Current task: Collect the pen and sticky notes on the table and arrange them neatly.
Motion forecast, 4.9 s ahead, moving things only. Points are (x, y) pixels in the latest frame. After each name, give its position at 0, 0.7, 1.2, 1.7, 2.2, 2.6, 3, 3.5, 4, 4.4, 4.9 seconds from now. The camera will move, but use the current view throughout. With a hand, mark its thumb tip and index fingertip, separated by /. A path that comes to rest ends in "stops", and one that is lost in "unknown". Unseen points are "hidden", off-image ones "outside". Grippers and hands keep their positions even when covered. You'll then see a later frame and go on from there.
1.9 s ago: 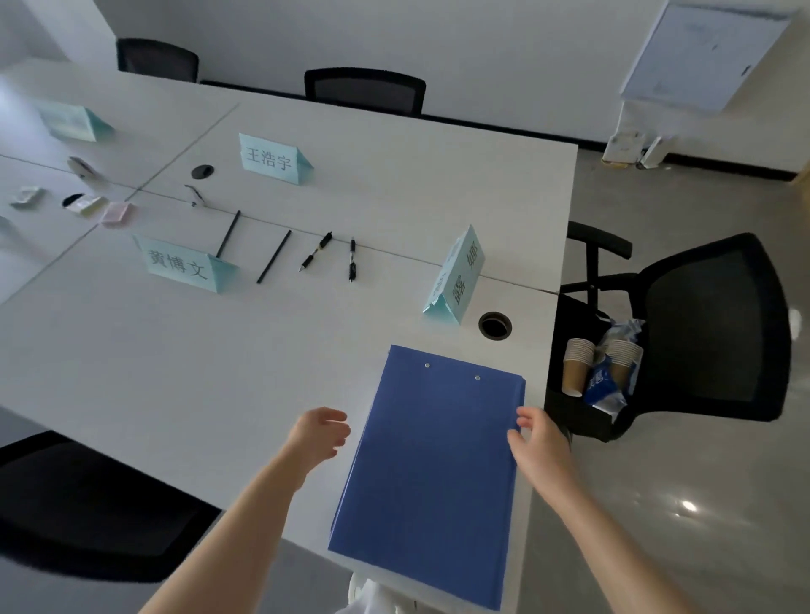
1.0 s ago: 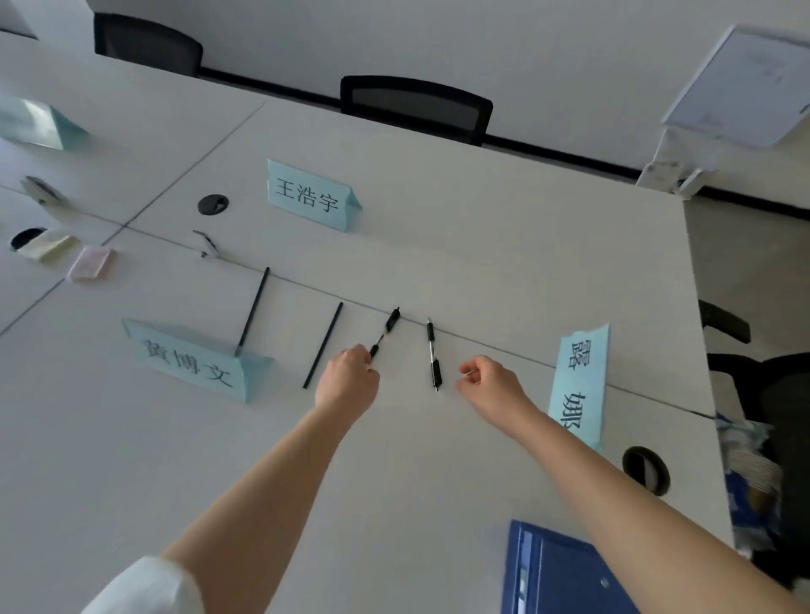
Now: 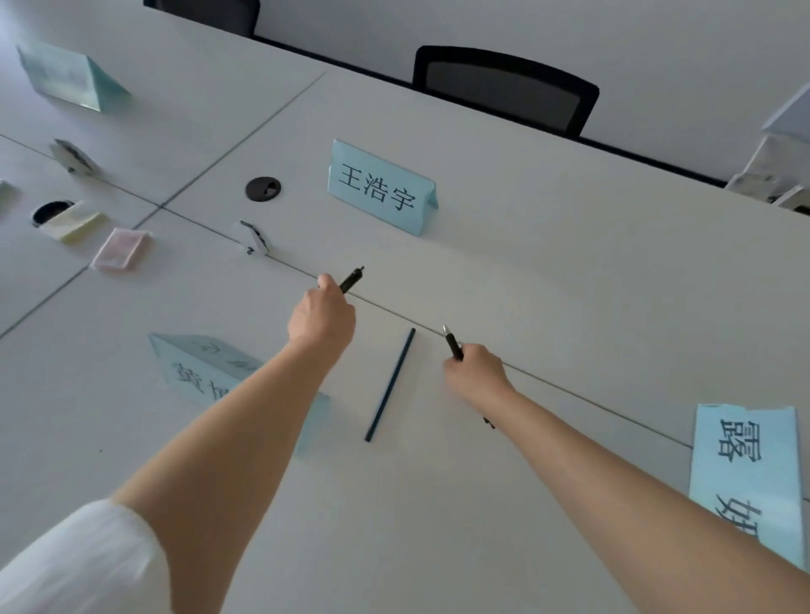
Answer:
black click pen: (346, 285) (317, 285) (326, 410) hidden hidden hidden hidden outside outside outside outside
black click pen: (459, 357) (410, 355) (488, 486) outside hidden hidden hidden outside outside outside (61, 237)
dark blue pencil: (315, 312) (322, 287) (335, 440) outside hidden hidden hidden outside outside outside outside
dark blue pencil: (390, 385) (414, 391) (487, 540) outside hidden hidden hidden outside outside outside (47, 225)
left hand: (333, 302)/(327, 294) (316, 306)/(306, 310) (339, 415)/(344, 446) unknown
right hand: (456, 361)/(455, 367) (406, 365)/(416, 373) (475, 489)/(474, 511) outside unknown

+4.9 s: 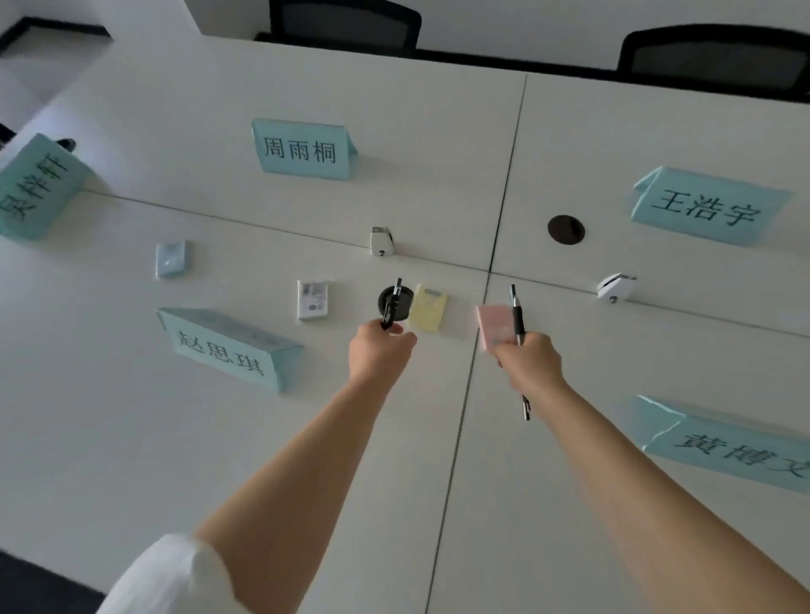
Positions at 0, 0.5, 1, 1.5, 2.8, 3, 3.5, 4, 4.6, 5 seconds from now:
black click pen: (389, 313) (427, 288) (307, 235) (162, 239) (150, 227) (172, 295) outside outside outside outside
black click pen: (520, 335) (504, 309) (410, 270) (319, 277) (313, 273) (342, 329) (474, 587) outside outside hidden
dark blue pencil: (395, 308) (428, 287) (315, 231) (172, 236) (159, 222) (193, 281) (306, 613) outside outside outside
dark blue pencil: (516, 329) (498, 297) (402, 261) (312, 271) (313, 262) (342, 315) (480, 577) outside outside hidden
yellow sticky note pad: (428, 309) (436, 299) (313, 243) (174, 251) (165, 234) (201, 302) outside outside outside outside
pink sticky note pad: (495, 325) (488, 319) (394, 281) (308, 284) (298, 289) (324, 350) outside outside outside hidden
pale green labelled sticky note pad: (313, 300) (313, 300) (313, 300) (300, 294) (283, 299) (307, 366) outside outside outside hidden
light blue sticky note pad: (171, 258) (171, 258) (171, 258) (165, 247) hidden hidden outside outside outside outside
left hand: (405, 339)/(403, 337) (443, 307)/(407, 295) (324, 251)/(305, 257) (177, 249)/(155, 258) (179, 249)/(146, 248) (212, 316)/(189, 312) outside outside outside outside
right hand: (502, 345)/(500, 354) (474, 328)/(516, 316) (381, 289)/(418, 279) (296, 295)/(330, 282) (275, 305)/(318, 282) (295, 372)/(342, 346) outside outside outside unknown

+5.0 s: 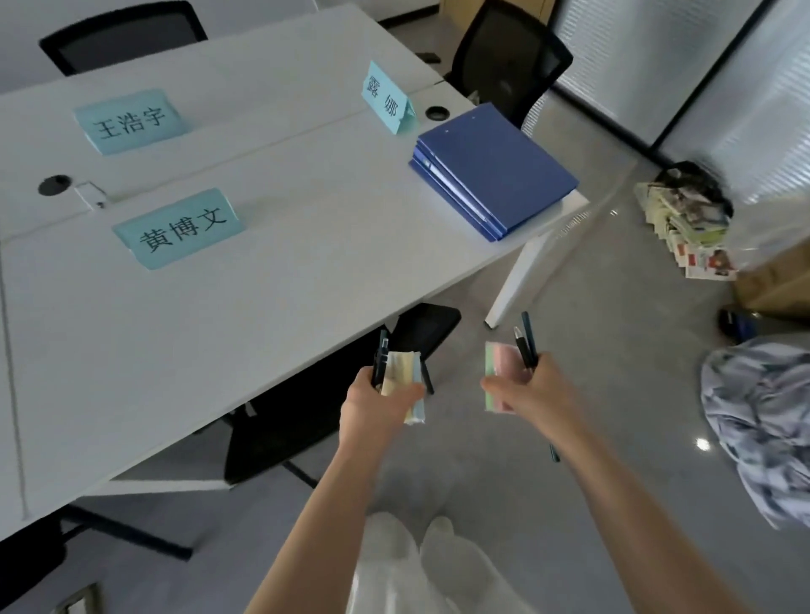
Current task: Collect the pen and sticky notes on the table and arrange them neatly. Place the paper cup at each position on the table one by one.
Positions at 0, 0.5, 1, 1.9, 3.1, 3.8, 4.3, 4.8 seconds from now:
black click pen: (378, 367) (385, 270) (383, 234) (378, 222) (449, 200) (463, 204) stops
black click pen: (524, 352) (486, 249) (435, 210) (433, 196) (455, 195) (455, 195) hidden hidden
dark blue pencil: (383, 349) (386, 259) (380, 231) (371, 218) (453, 209) (453, 209) hidden hidden
dark blue pencil: (532, 344) (490, 240) (435, 202) (430, 189) (469, 207) (469, 207) hidden hidden
yellow sticky note pad: (400, 375) (402, 276) (393, 239) (403, 226) stops
pink sticky note pad: (506, 367) (478, 261) (430, 219) (431, 212) stops
pale green labelled sticky note pad: (490, 373) (467, 260) (421, 212) hidden hidden hidden hidden hidden
light blue sticky note pad: (418, 386) (420, 257) (405, 218) (420, 189) hidden hidden hidden hidden
left hand: (418, 381)/(392, 375) (419, 269)/(397, 269) (405, 231)/(382, 240) (399, 216)/(386, 224) (454, 194)/(450, 194) (532, 160)/(537, 151) (591, 108)/(584, 107) (533, 92)/(520, 92)
right hand: (487, 379)/(516, 370) (464, 265)/(488, 258) (421, 220)/(441, 212) (442, 194)/(441, 198) (486, 173)/(481, 185) (575, 148)/(568, 148) (625, 85)/(621, 82) (549, 56)/(542, 60)

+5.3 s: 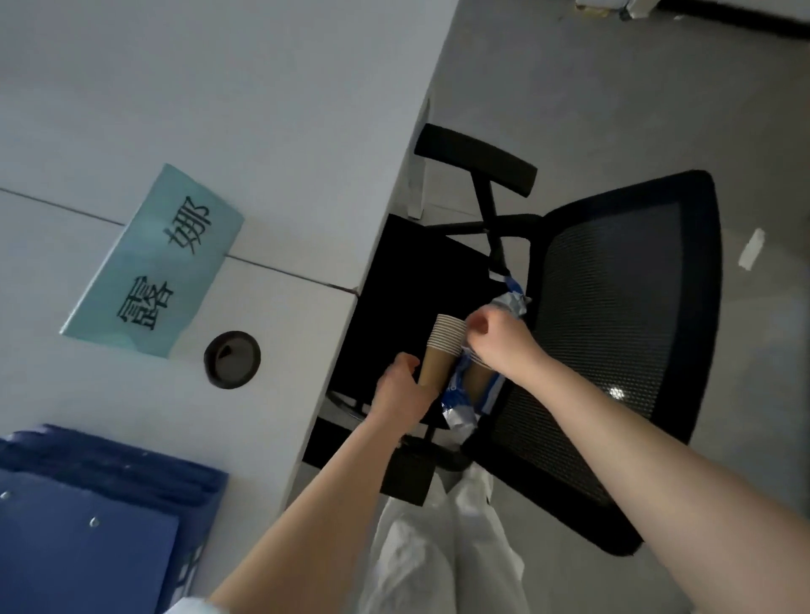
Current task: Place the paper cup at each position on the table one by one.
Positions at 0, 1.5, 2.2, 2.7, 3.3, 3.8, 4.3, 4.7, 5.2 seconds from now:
stack of brown paper cups: (439, 353) (445, 363) (384, 479) (279, 566) (299, 613) outside outside outside outside
brown paper cup: hidden hidden (390, 401) (294, 303) (297, 298) (297, 298) (297, 298) hidden hidden
left hand: (433, 385)/(414, 356) (498, 405)/(429, 323) (463, 583)/(326, 522) outside outside outside unknown
right hand: (469, 329)/(465, 319) (474, 342)/(459, 327) (445, 437)/(425, 416) (298, 319)/(284, 324) (256, 502)/(237, 481) outside unknown

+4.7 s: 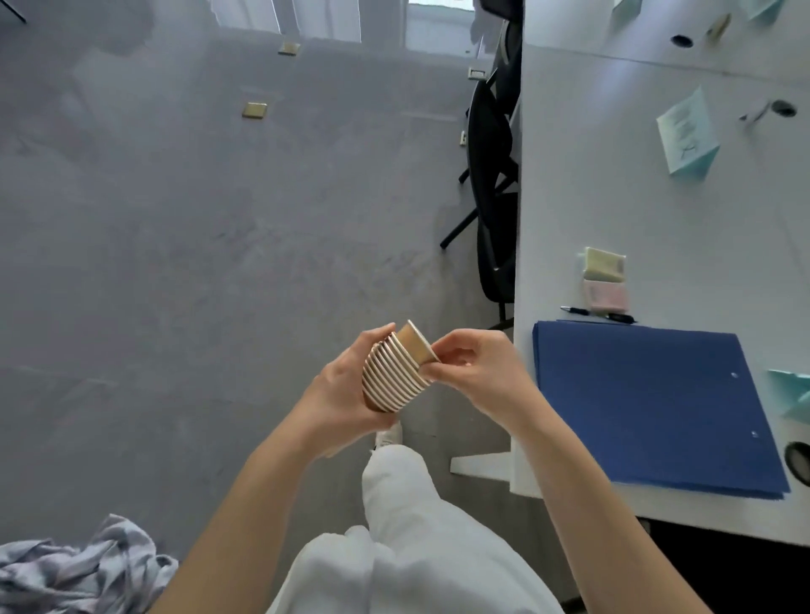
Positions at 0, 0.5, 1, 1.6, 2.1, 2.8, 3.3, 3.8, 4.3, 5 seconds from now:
stack of brown paper cups: (390, 376) (377, 189) (413, 65) (493, 40) (505, 27) outside outside outside outside outside
brown paper cup: (415, 344) (407, 102) (478, 9) (581, 73) (592, 52) outside hidden hidden hidden hidden
left hand: (395, 418)/(397, 328) (383, 223)/(384, 152) (415, 90)/(429, 33) (487, 59)/(514, 19) (499, 44)/(523, 9) outside outside outside outside outside
right hand: (423, 371)/(424, 359) (427, 160)/(424, 156) (495, 71)/(500, 69) (579, 121)/(578, 124) (577, 100)/(589, 103) outside outside outside outside outside

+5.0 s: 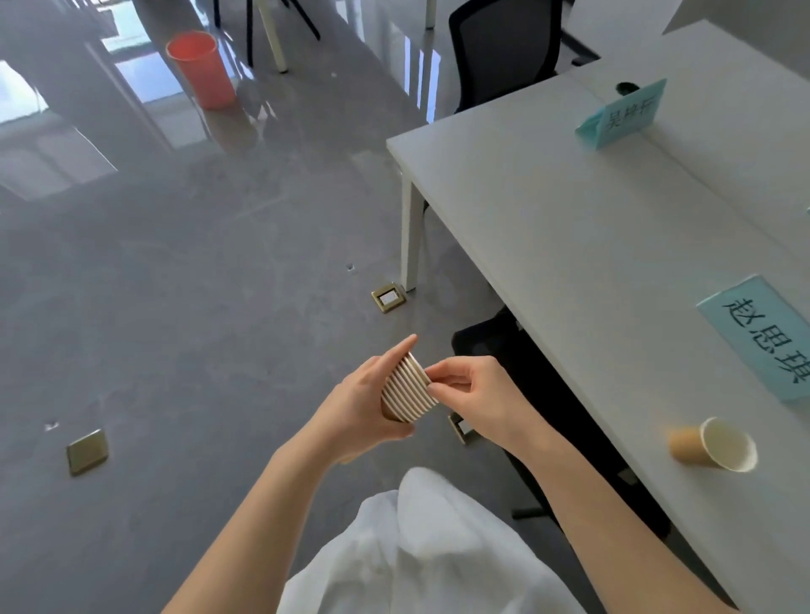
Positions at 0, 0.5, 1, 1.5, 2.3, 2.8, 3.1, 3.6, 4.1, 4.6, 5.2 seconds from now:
stack of brown paper cups: (405, 391) (337, 229) (322, 133) (333, 48) outside outside outside outside outside outside outside
brown paper cup: hidden hidden (374, 138) (392, 95) (520, 70) (543, 85) (541, 87) (541, 87) (541, 87) hidden hidden
left hand: (414, 428)/(415, 329) (347, 257)/(339, 202) (329, 153)/(327, 109) (335, 61)/(343, 32) outside outside outside outside outside outside outside
right hand: (428, 387)/(417, 371) (355, 220)/(350, 216) (389, 114)/(387, 110) (396, 70)/(396, 71) (518, 43)/(518, 45) (534, 58)/(538, 63) outside outside outside outside outside

